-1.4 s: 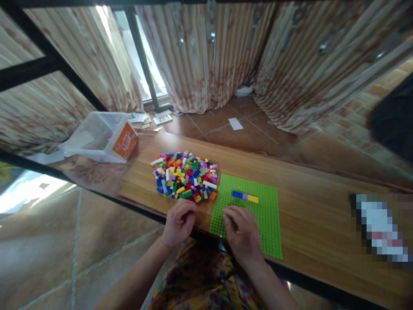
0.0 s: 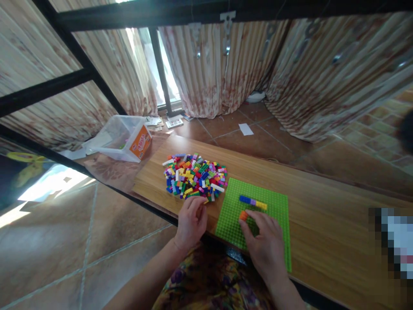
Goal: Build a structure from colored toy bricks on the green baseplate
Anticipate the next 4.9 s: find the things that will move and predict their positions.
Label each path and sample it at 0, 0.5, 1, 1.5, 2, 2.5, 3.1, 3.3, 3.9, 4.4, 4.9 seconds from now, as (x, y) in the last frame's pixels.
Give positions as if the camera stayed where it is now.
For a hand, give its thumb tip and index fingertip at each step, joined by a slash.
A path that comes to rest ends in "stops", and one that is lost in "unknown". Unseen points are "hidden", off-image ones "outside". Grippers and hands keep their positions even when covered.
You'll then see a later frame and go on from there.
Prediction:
orange brick: (243, 216) (215, 205) stops
dark green brick: (195, 194) (195, 196) (243, 215) (249, 209) (240, 205) (240, 204) (238, 205) (239, 205) (241, 204) stops
left hand: (204, 207)/(210, 202) (194, 199)/(195, 194) (238, 219)/(244, 212) (237, 218)/(244, 208) (236, 212)/(242, 202) (237, 212)/(241, 200) (236, 212)/(241, 197) (236, 212)/(240, 198) (236, 211)/(241, 197) (235, 212)/(242, 201) (234, 219)/(243, 208)
right hand: (241, 220)/(245, 213) (216, 209)/(217, 200) (250, 225)/(251, 214) (251, 217)/(252, 212) (244, 212)/(244, 210) (245, 211)/(245, 206) (243, 211)/(241, 204) (243, 211)/(240, 204) (243, 213)/(238, 203) (252, 214)/(245, 203) (249, 215)/(242, 209)

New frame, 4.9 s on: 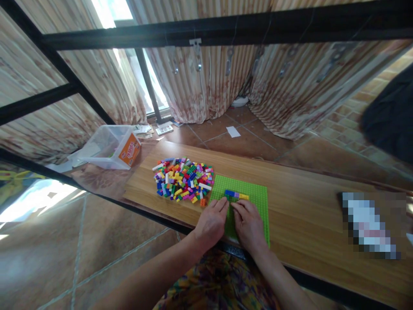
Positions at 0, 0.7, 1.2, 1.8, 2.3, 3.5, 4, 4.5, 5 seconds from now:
dark green brick: hidden hidden hidden hidden hidden (242, 213) (252, 204) (252, 204) (255, 205)
left hand: (222, 215)/(230, 204) (225, 212)/(231, 206) (192, 192)/(194, 183) (186, 182)/(190, 176) (191, 168)/(190, 168) (232, 215)/(234, 209) (246, 218)/(248, 204) (251, 219)/(250, 206) (253, 220)/(254, 204)
right hand: (235, 209)/(229, 205) (235, 210)/(229, 204) (226, 205)/(225, 197) (234, 204)/(232, 196) (234, 204)/(232, 197) (243, 221)/(245, 212) (255, 210)/(255, 201) stops

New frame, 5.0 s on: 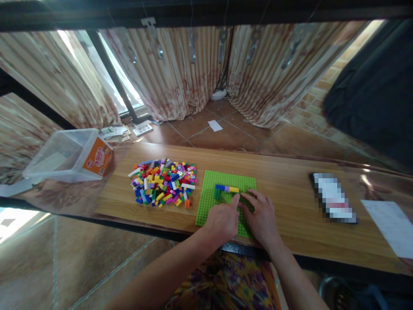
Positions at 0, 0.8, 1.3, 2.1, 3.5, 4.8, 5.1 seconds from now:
left hand: (238, 213)/(238, 197) (231, 210)/(237, 199) (228, 199)/(231, 192) (229, 195)/(229, 196) (230, 201)/(231, 203) unknown
right hand: (241, 202)/(241, 195) (241, 202)/(238, 195) (247, 195)/(244, 193) (240, 193)/(241, 201) (240, 201)/(238, 200) (200, 212)/(198, 211) (188, 209)/(185, 205)

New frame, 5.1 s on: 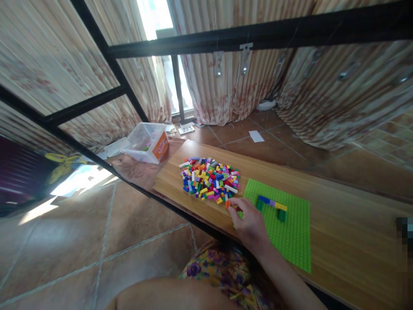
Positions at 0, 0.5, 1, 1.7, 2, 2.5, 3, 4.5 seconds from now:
long blue brick: hidden hidden (219, 184) (227, 198) (229, 198) (231, 195) (240, 206) (283, 228)
right hand: (231, 207)/(227, 203) (219, 181)/(216, 174) (218, 184)/(215, 183) (225, 201)/(223, 196) (226, 200)/(224, 194) (232, 198)/(229, 192) (242, 212)/(239, 205) (285, 234)/(282, 226)

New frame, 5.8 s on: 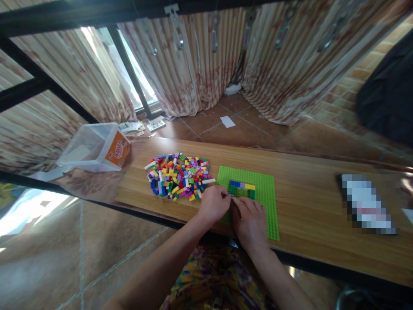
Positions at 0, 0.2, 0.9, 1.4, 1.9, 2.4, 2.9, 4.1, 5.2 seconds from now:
long blue brick: (262, 209) (263, 209) (261, 207) (259, 205) (237, 202) (236, 202) (238, 204) (244, 205) (244, 205)
left hand: (228, 196)/(230, 201) (227, 196)/(230, 200) (222, 197)/(227, 202) (236, 215)/(232, 194) (240, 220)/(232, 194) (235, 218)/(233, 195) (235, 219)/(237, 202) (236, 225)/(238, 198) (241, 231)/(244, 209)
right hand: (235, 206)/(232, 199) (236, 208)/(231, 200) (243, 209)/(237, 200) (259, 208)/(259, 201) (239, 206)/(237, 200) (240, 205)/(236, 202) (240, 204)/(237, 207) (271, 209)/(266, 204) (271, 204)/(267, 201)

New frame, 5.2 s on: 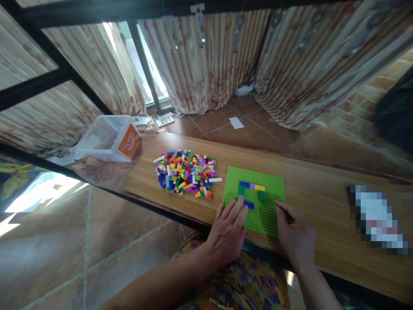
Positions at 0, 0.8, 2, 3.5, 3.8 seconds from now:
left hand: (244, 231)/(249, 210) (182, 211)/(185, 201) (163, 179)/(163, 174) (183, 207)/(188, 200) (187, 202)/(188, 192)
right hand: (277, 208)/(273, 205) (205, 204)/(203, 203) (213, 209)/(208, 207) (208, 180)/(207, 181) (208, 182)/(207, 181)

